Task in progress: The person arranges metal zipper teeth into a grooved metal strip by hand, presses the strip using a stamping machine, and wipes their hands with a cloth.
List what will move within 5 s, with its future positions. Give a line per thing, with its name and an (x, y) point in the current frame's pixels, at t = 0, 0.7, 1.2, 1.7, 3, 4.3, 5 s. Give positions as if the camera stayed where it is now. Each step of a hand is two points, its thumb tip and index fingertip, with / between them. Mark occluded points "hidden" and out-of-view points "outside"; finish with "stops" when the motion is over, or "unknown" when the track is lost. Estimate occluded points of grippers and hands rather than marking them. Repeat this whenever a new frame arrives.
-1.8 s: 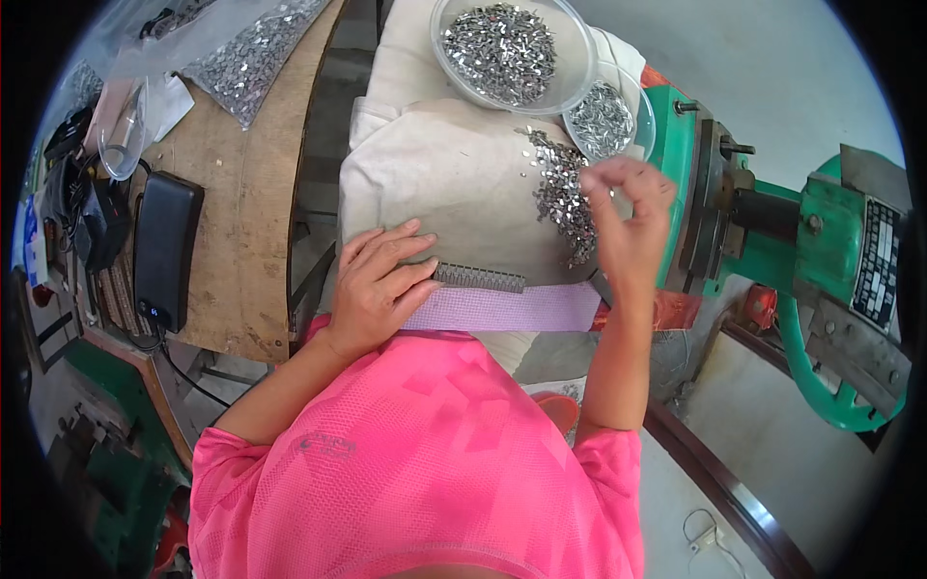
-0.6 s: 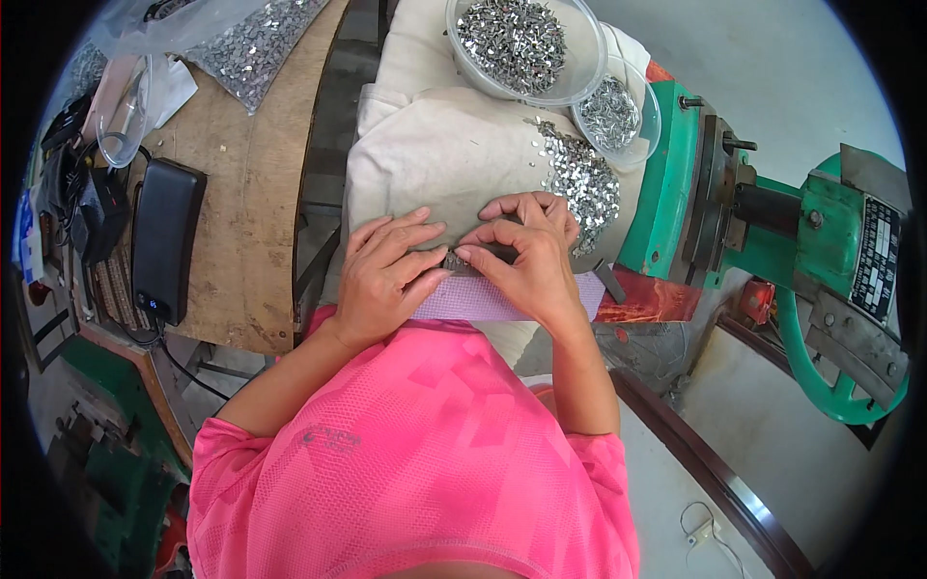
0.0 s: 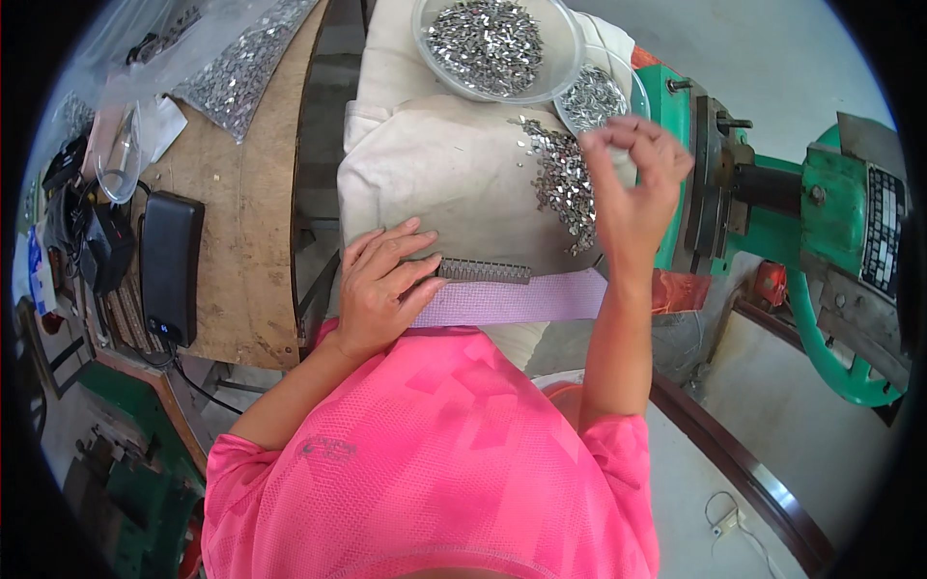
grooved metal strip: (484, 271) (491, 268) (483, 268) (477, 273) (494, 277) (711, 283) (719, 241)
flat metal cover plate: (601, 266) (618, 271) (562, 287) (479, 270) (507, 272) (724, 290) (729, 244)
left hand: (436, 285)/(433, 267) (454, 278)/(449, 264) (413, 260)/(405, 259) (435, 260)/(416, 265) (439, 281)/(448, 261) (689, 241)/(702, 240) (661, 225)/(698, 218)
right hand: (572, 150)/(581, 144) (618, 283)/(630, 266) (570, 301)/(584, 281) (503, 281)/(506, 260) (517, 295)/(528, 277) (678, 285)/(690, 283) (691, 253)/(699, 241)

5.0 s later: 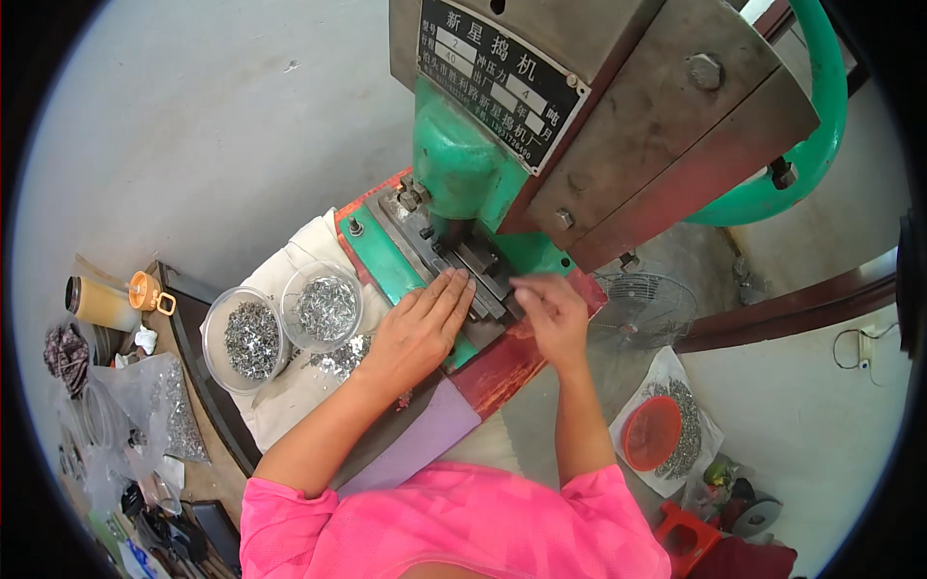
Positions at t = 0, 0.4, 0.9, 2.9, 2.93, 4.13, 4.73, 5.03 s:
grooved metal strip: (479, 294) (478, 292) (454, 283) stops
flat metal cover plate: (482, 289) (480, 289) (456, 280) stops
green press handwheel: (789, 152) (789, 152) (789, 152) (791, 162) (790, 158) (796, 181) (780, 177) (780, 175)
left hand: (447, 324)/(468, 284) (449, 324)/(468, 285) (456, 330)/(434, 270) (470, 279)/(420, 221) (468, 279)/(418, 222) (478, 301)/(431, 241) (485, 334)/(441, 266) (481, 334)/(440, 266)
right hand: (513, 298)/(512, 281) (493, 262)/(490, 256) (498, 259)/(494, 250) (815, 165)/(797, 144) (811, 161)/(794, 141) (829, 124)/(823, 115) (782, 192)/(791, 194) (523, 258)/(525, 253)

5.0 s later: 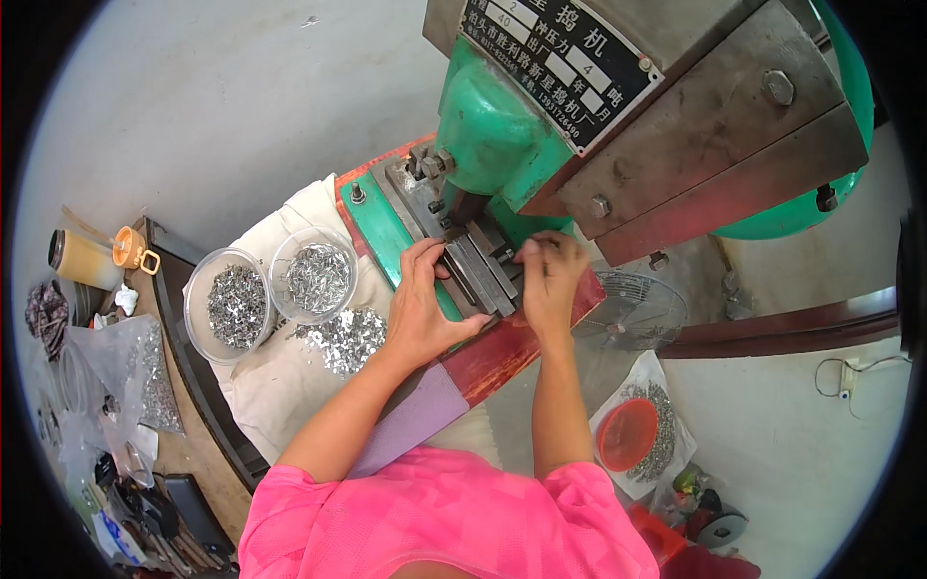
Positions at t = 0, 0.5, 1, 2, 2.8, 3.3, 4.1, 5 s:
grooved metal strip: (475, 275) (475, 275) (483, 276) (396, 424) (372, 415) (375, 410) (352, 431) (349, 427)
flat metal cover plate: (478, 272) (478, 272) (486, 273) (395, 420) (370, 410) (438, 369) hidden hidden
left hand: (477, 319)/(442, 243) (477, 321)/(444, 242) (423, 371)/(409, 319) (378, 440)/(379, 414) (364, 422)/(359, 398) (364, 432)/(360, 402) (338, 419)/(364, 421) (326, 421)/(346, 417)
right hand: (529, 244)/(530, 240) (521, 249)/(515, 250) (491, 314)/(518, 316) (423, 427)/(428, 406) (394, 418)/(383, 405) (459, 386)/(459, 368) (383, 424)/(353, 411) (388, 425)/(371, 401)

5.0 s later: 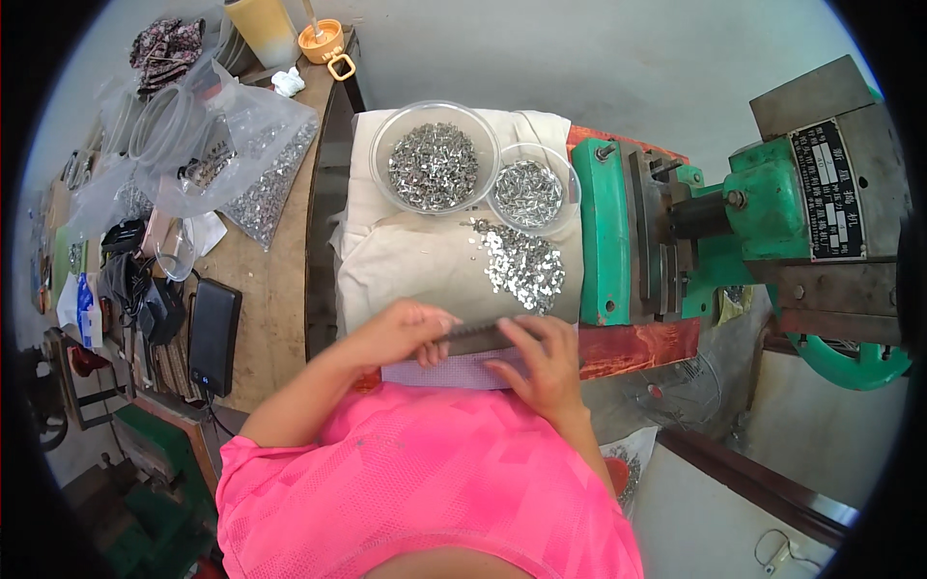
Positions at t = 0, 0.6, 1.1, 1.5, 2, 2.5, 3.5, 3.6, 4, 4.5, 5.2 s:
grooved metal strip: (474, 337) (491, 343) (498, 347) stops
beige cloth: (432, 268) (446, 291) (460, 304) (460, 304) (460, 304) (460, 304) (472, 299) (473, 298) (473, 303) (460, 274) (481, 304)
left hand: (446, 319)/(460, 326) (412, 270)/(412, 257) (421, 277)/(417, 274) (529, 202)/(522, 195) (522, 227)/(526, 213) (490, 258)/(498, 218) (483, 237)/(490, 210) (485, 236)/(491, 211) (487, 258)/(488, 248) (488, 313)/(504, 288) (481, 282)/(498, 259)
right hand: (503, 355)/(514, 326) (514, 351)/(516, 327) (507, 321)/(514, 293) (521, 299)/(525, 275) (513, 275)/(535, 239) (506, 266)/(520, 231) (573, 200)/(567, 218) (575, 209)/(566, 214) (552, 244)/(546, 223) (559, 288)/(553, 276) (561, 267)/(561, 254)

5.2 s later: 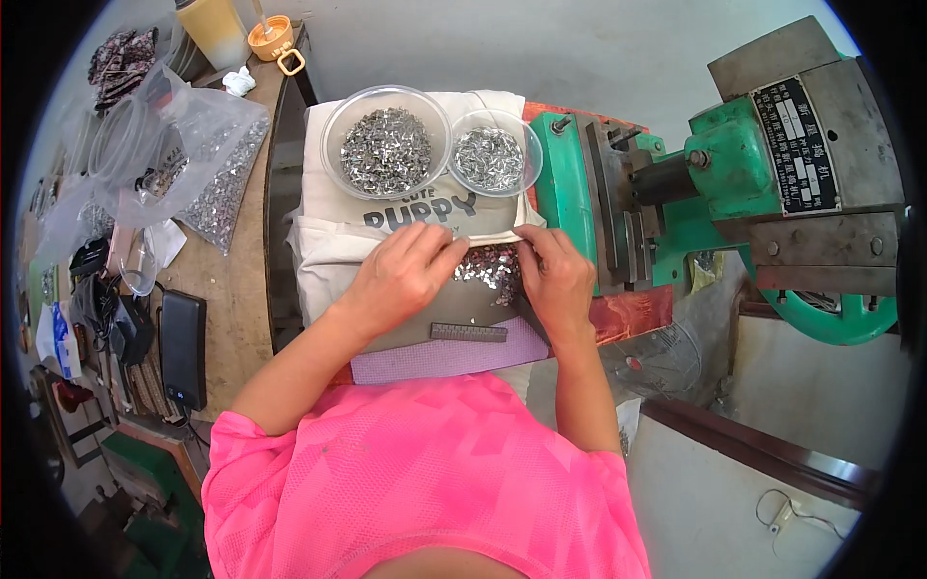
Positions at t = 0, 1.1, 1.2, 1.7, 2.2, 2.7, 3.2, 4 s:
beige cloth: (442, 289) (433, 295) (432, 298) (420, 300) stops
left hand: (441, 267)/(456, 241) (440, 247)/(454, 225) (436, 242)/(449, 221) (425, 252)/(441, 227) (477, 252)/(497, 226) (456, 238)/(470, 215) (394, 284)/(416, 260) (401, 283)/(407, 271)
right hand: (522, 245)/(521, 232) (519, 233)/(518, 217) (515, 230)/(515, 216) (479, 333)/(485, 315) (486, 296)/(508, 256) (461, 276)/(501, 230) (439, 292)/(468, 241) (476, 351)/(479, 327)

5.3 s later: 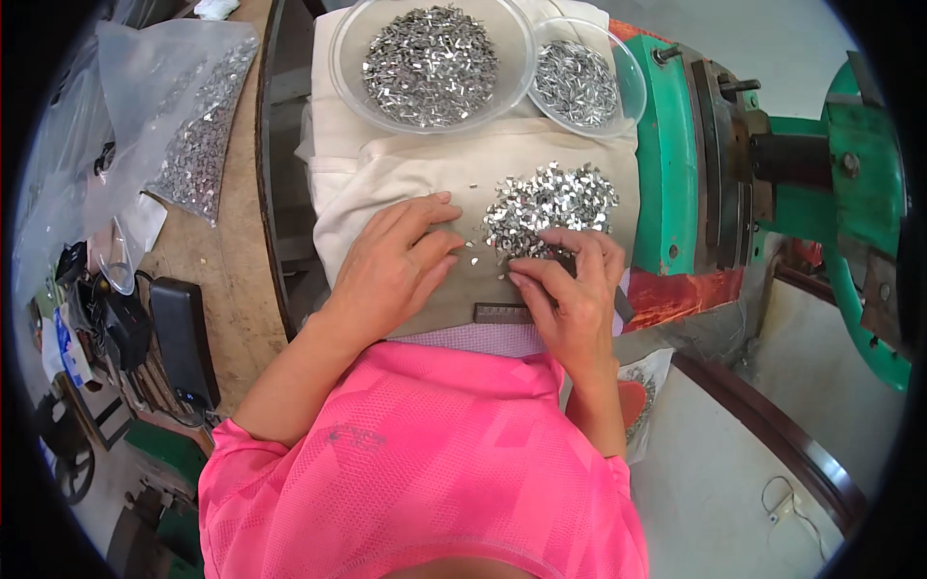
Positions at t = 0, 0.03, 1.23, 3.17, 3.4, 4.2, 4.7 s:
left hand: (441, 265)/(451, 247) (442, 263)/(451, 246) (453, 260)/(450, 246) (465, 315)/(466, 304) (474, 325)/(472, 312) (477, 335)/(478, 308) (473, 333)/(470, 311)
right hand: (519, 280)/(521, 265) (519, 281)/(521, 266) (500, 325)/(504, 315) (501, 289)/(509, 279) (522, 293)/(526, 283) (526, 290)/(531, 281) (496, 327)/(501, 316)

